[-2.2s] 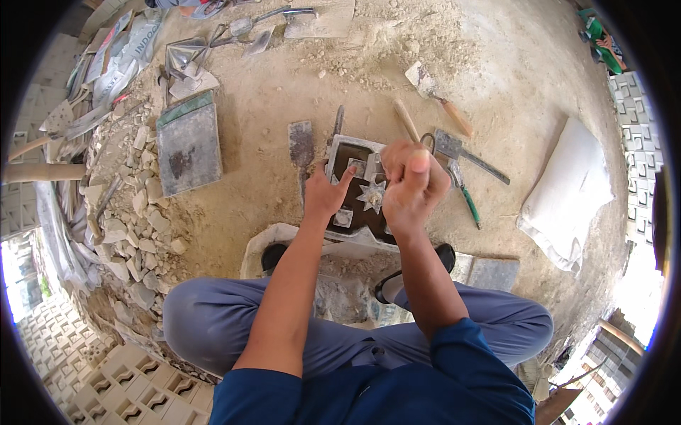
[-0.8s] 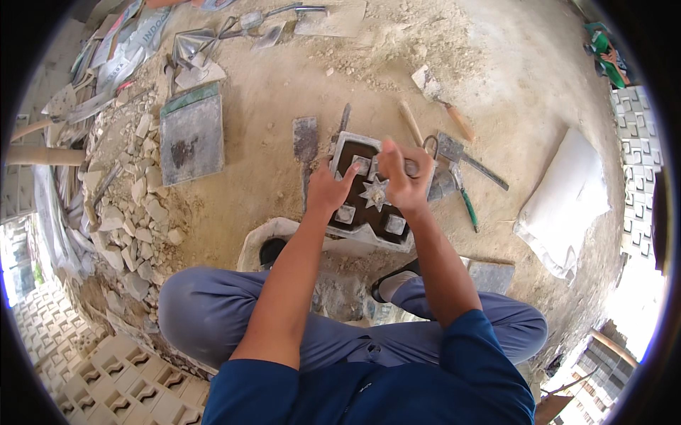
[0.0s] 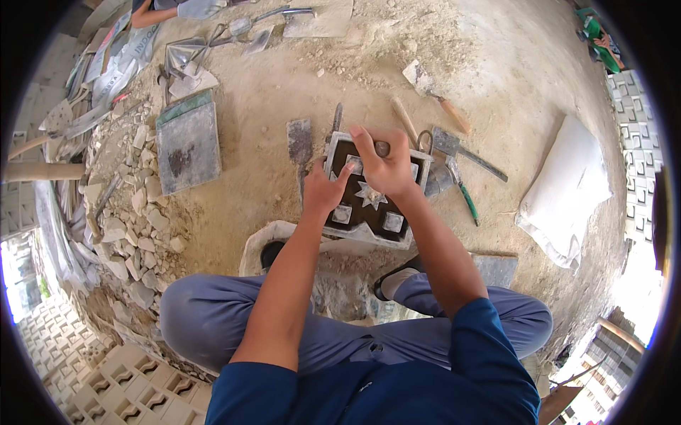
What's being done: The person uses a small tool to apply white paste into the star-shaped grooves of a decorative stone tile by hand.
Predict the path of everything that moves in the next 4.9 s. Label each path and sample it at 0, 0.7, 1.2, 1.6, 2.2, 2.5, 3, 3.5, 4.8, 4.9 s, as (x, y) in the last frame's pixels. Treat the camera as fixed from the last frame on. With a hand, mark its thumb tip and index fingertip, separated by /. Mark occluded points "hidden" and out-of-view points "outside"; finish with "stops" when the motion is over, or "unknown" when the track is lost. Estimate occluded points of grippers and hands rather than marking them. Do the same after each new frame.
metal tamping tool with flat block head: (381, 150) (398, 160) (394, 150) (381, 141) (392, 147) (382, 155) (390, 163) (402, 147) (393, 149) (400, 153)
right hand: (363, 124)/(369, 153) (409, 131)/(402, 162) (388, 122)/(377, 151) (361, 119)/(374, 151) (351, 118)/(364, 149) (360, 125)/(367, 156) (366, 132)/(368, 154) (406, 107)/(402, 146) (387, 114)/(391, 147) (400, 111)/(399, 145)

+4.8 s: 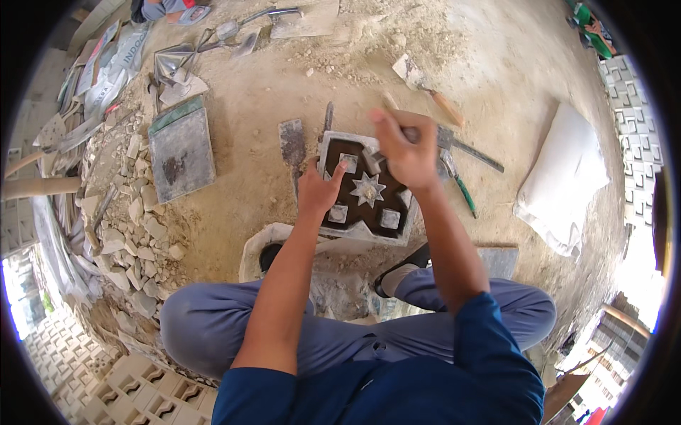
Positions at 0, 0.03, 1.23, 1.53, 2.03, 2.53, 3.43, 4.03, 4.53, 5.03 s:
metal tamping tool with flat block head: (390, 148) (398, 152) (387, 154) (392, 162) (396, 155) (400, 159) (383, 156) (448, 148) (436, 160) (396, 154)
left hand: (348, 162)/(323, 158) (348, 162)/(324, 157) (346, 165)/(322, 161) (346, 162)/(323, 159) (348, 162)/(323, 157) (348, 164)/(322, 159) (360, 190)/(322, 157) (361, 186)/(322, 157) unknown
right hand: (384, 113)/(388, 145) (396, 109)/(396, 143) (371, 128)/(370, 144) (387, 128)/(385, 156) (384, 120)/(380, 139) (380, 130)/(378, 141) (373, 144)/(384, 174) (532, 156)/(497, 176) (502, 154)/(472, 181) (396, 149)/(402, 164)

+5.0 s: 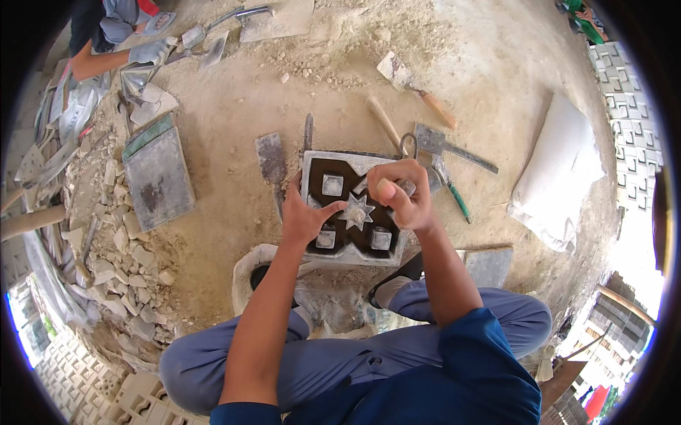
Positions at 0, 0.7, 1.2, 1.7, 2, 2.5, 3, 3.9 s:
metal tamping tool with flat block head: (383, 186) (389, 190) (391, 195) (389, 192) (395, 195) (396, 198) (395, 196) (387, 192)
right hand: (383, 185)/(390, 193) (430, 164)/(419, 201) (428, 175)/(416, 208) (441, 190)/(423, 214) (441, 187)/(428, 213) (424, 186)/(418, 209) (428, 182)/(418, 203) (432, 175)/(403, 199)

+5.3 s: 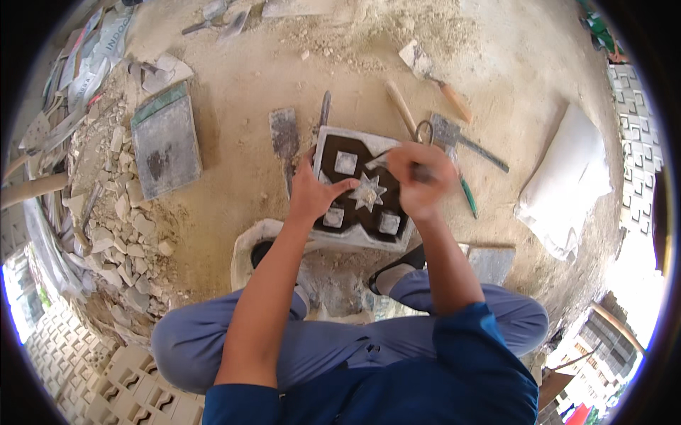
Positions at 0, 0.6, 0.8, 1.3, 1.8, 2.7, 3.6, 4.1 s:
metal tamping tool with flat block head: (399, 167) (397, 163) (394, 171) (403, 178) (444, 196) (367, 168) (397, 170) (432, 188)
left hand: (358, 183)/(315, 149) (355, 186)/(313, 152) (358, 187)/(313, 151) (359, 185)/(317, 151) (340, 167)/(313, 152) stops
right hand: (452, 163)/(406, 175) (446, 149)/(410, 171) (447, 169)/(416, 182) (442, 179)/(414, 188) (548, 256)/(492, 238) (363, 156)/(379, 175) (472, 150)/(424, 176) (525, 214)/(468, 209)

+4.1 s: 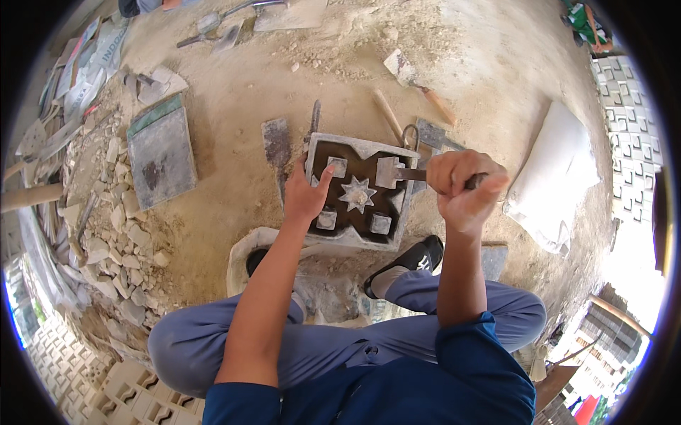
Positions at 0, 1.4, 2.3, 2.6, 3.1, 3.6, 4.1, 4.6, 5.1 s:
metal tamping tool with flat block head: (424, 176) (409, 168) (408, 188) (404, 199) (409, 211) (416, 170) (411, 165) (410, 166) (403, 163)
right hand: (511, 191)/(458, 197) (424, 136)/(413, 172) (451, 188)/(412, 194) (432, 198)/(414, 209) (419, 212)/(411, 214) (410, 143)/(405, 175) (411, 130)/(409, 167) (418, 131)/(414, 167) (420, 132)/(410, 167)

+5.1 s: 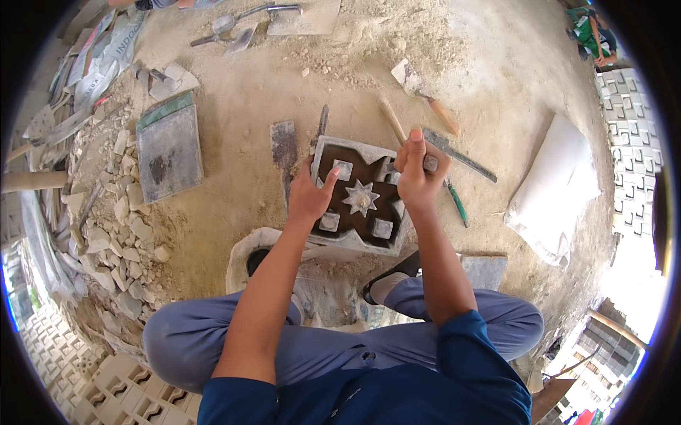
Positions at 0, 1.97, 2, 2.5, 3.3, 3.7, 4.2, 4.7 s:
metal tamping tool with flat block head: (406, 166) (412, 171) (419, 175) (414, 172) (421, 182) (402, 165) (402, 164) (395, 173)
right hand: (423, 136)/(413, 170) (472, 161)/(438, 181) (479, 165)/(443, 185) (471, 166)/(442, 184) (476, 186)/(450, 200) (441, 157)/(420, 182) (432, 144)/(417, 174) (430, 166)/(408, 182)

